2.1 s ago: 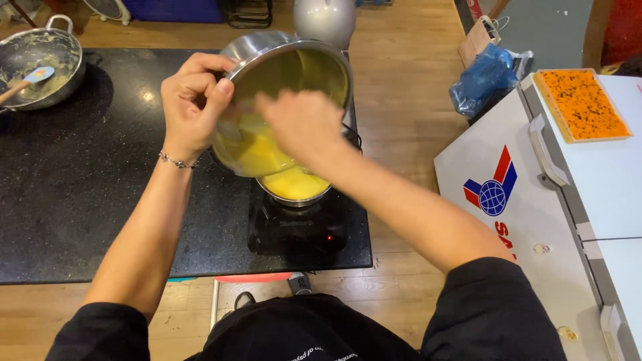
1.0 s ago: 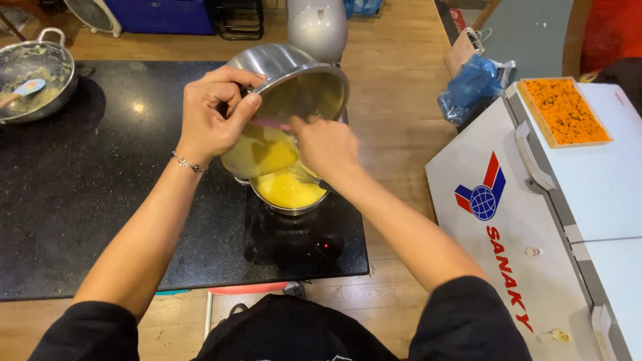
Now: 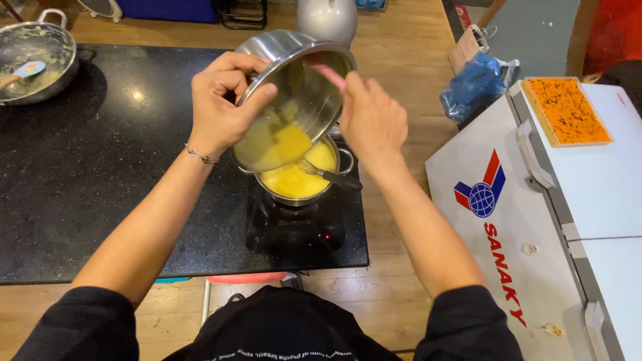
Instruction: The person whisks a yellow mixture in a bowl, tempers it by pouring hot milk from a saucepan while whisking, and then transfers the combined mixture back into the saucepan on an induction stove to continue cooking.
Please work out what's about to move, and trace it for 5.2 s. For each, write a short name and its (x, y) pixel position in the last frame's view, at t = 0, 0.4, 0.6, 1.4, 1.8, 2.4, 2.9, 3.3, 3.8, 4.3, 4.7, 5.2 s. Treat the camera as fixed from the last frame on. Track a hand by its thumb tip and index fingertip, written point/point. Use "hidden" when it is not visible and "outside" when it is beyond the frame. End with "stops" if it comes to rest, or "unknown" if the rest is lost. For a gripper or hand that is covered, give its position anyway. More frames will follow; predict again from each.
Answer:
stainless steel mixing bowl: (291, 100) (295, 99) (299, 103) (298, 101) (291, 96) (289, 96) (285, 99) (277, 93) (273, 96) (274, 97) (254, 90) (278, 101)
pink silicone spatula: (331, 76) (302, 126) (306, 123) (314, 141) (315, 140) (316, 134) (326, 161) (326, 153) (333, 167) (317, 164) (328, 128) (299, 105)
left hand: (270, 82)/(239, 110) (263, 106)/(241, 120) (262, 109)/(244, 127) (264, 139)/(254, 162) (265, 135)/(255, 159) (269, 133)/(260, 158) (261, 135)/(256, 156) (245, 129)/(234, 155) (229, 119)/(218, 143) (221, 113)/(208, 133) (192, 95)/(187, 126) (214, 95)/(194, 117)
right hand: (343, 99)/(348, 99) (321, 141)/(322, 145) (328, 139)/(331, 140) (335, 158)/(332, 158) (341, 156)/(344, 157) (337, 148)/(339, 147) (343, 172)/(352, 176) (347, 166)/(358, 172) (350, 176)/(363, 184) (332, 171)/(343, 178) (351, 145)/(363, 152) (251, 127)/(265, 123)

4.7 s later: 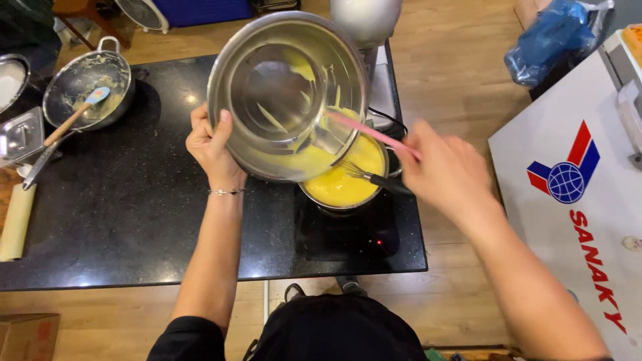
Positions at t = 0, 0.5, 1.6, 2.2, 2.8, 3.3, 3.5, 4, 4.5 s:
stainless steel mixing bowl: (287, 96) (313, 106) (325, 103) (314, 89) (329, 86) (303, 83) (306, 88) (312, 81) (301, 90)
pink silicone spatula: (371, 131) (336, 109) (288, 131) (350, 98) (338, 143) (352, 164) (365, 113) (340, 175) (334, 185)
left hand: (226, 112)/(224, 144) (247, 109)/(230, 134) (279, 107)/(255, 136) (277, 96)/(252, 129) (295, 118)/(272, 154) (286, 106)/(276, 143) (284, 110)/(275, 145) (288, 110)/(278, 147) (279, 116)/(269, 153)
right hand: (398, 149)/(413, 155) (286, 139)/(301, 132) (320, 128)/(316, 127) (374, 117)/(381, 114) (360, 161)/(370, 171) (379, 173)/(395, 180) (386, 138)/(403, 150) (360, 190)/(372, 198) (364, 200)/(380, 207)

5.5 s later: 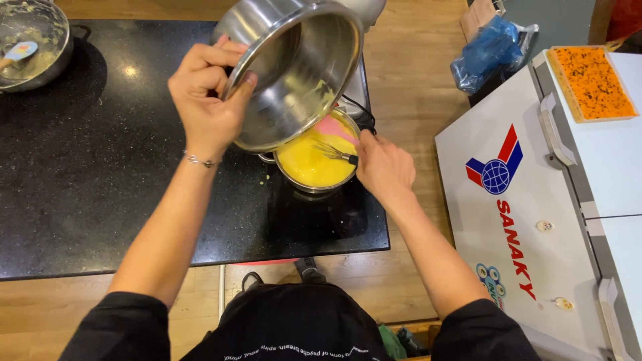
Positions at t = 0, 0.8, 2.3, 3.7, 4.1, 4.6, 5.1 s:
stainless steel mixing bowl: (289, 70) (264, 64) (264, 69) (252, 69) (286, 82) (279, 77) (272, 87)
pink silicone spatula: (343, 133) (342, 153) (335, 151) (341, 173) (292, 73) (318, 69) (267, 136)
left hand: (252, 72)/(225, 106) (232, 77)/(222, 116) (205, 64)/(194, 102) (195, 74)/(195, 111) (223, 86)/(213, 127) (228, 93)/(219, 136) (226, 107)/(222, 141)
right hand: (359, 147)/(368, 152) (361, 171)/(376, 184) (354, 168)/(366, 179) (362, 193)/(367, 204) (317, 106)/(322, 107) (339, 101)/(340, 98) (282, 147)/(288, 154)

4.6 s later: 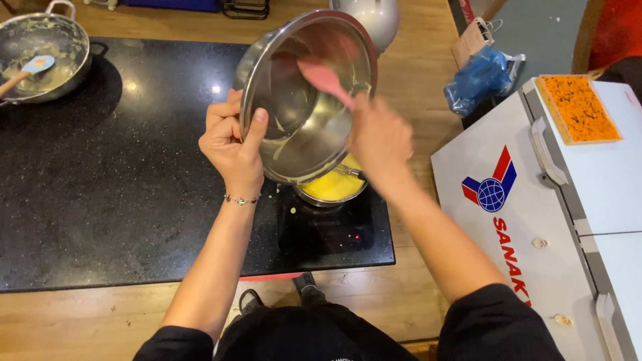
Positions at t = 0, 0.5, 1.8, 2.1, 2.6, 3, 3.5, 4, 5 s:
stainless steel mixing bowl: (307, 96) (299, 105) (201, 163) stops
pink silicone spatula: (337, 90) (288, 151) (212, 190) stops
black-handled wire whisk: (353, 172) (353, 172) (353, 172) (353, 172) (353, 172) (353, 172) (361, 173) (362, 163) (364, 154)
left hand: (264, 109)/(251, 149) (257, 122)/(250, 154) (145, 186)/(164, 193) (152, 217)/(153, 226) (314, 252)/(311, 244) (317, 257)/(316, 239) (319, 261)/(318, 238) (320, 259)/(317, 235) (277, 154)/(274, 170)
right hand: (359, 119)/(360, 117) (305, 161)/(311, 167) (226, 231)/(238, 229) (334, 257)/(344, 252) (337, 261)/(342, 258) (344, 257)/(350, 255) (389, 174)/(395, 182) (371, 144)/(380, 167) (363, 129)/(377, 143)

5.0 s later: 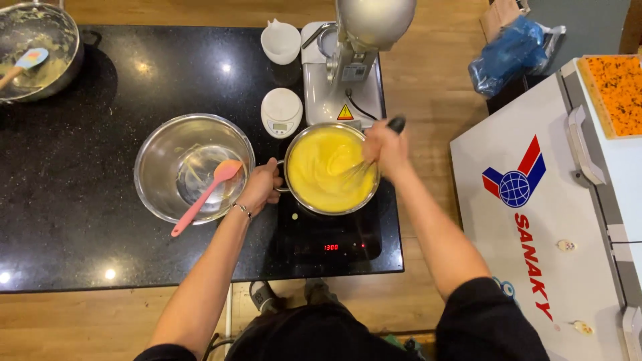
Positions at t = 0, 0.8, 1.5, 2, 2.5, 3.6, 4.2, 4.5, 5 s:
black-handled wire whisk: (367, 160) (359, 156) (372, 144) (364, 163) (364, 144) (364, 158) (363, 143) (356, 146) (361, 143)
right hand: (367, 131)/(383, 146) (362, 132)/(375, 146) (370, 123)/(383, 135) (365, 135)/(380, 147) (378, 111)/(383, 140) (353, 133)/(369, 153) (349, 128)/(364, 141) (351, 128)/(364, 145) (348, 130)/(359, 144)

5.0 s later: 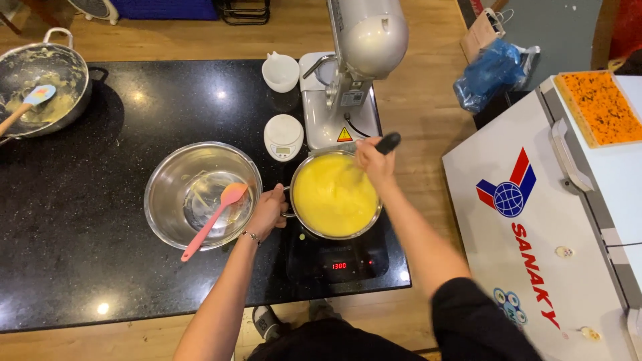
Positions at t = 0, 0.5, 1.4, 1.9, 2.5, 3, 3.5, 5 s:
black-handled wire whisk: (365, 162) (368, 168) (360, 162) (366, 169) (364, 162) (359, 174) stops

